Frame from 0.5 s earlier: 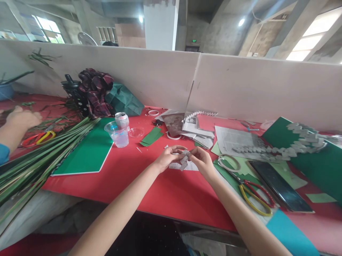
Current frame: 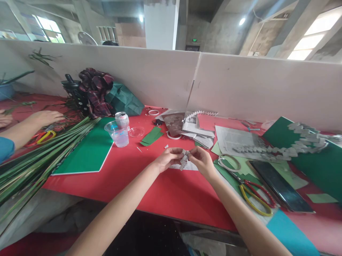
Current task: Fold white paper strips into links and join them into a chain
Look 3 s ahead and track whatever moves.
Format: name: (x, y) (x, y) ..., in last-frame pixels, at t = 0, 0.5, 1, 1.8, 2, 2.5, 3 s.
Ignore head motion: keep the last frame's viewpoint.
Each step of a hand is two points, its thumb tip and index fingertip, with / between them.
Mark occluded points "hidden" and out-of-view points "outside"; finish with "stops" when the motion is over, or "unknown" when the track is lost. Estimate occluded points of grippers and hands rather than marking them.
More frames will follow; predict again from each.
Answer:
small folded paper chain piece: (184, 159) (184, 158) (184, 157) (181, 153) stops
left hand: (184, 156)/(185, 152) (184, 155)/(185, 150) (187, 153)/(188, 150) (184, 148)/(185, 144) (183, 148)/(185, 145) (183, 149)/(182, 143) (184, 151)/(182, 149)
right hand: (188, 154)/(192, 157) (188, 154)/(192, 157) (188, 153)/(190, 156) (187, 154)/(188, 146) (186, 155)/(187, 151) (187, 155)/(185, 146) (190, 155)/(185, 147)

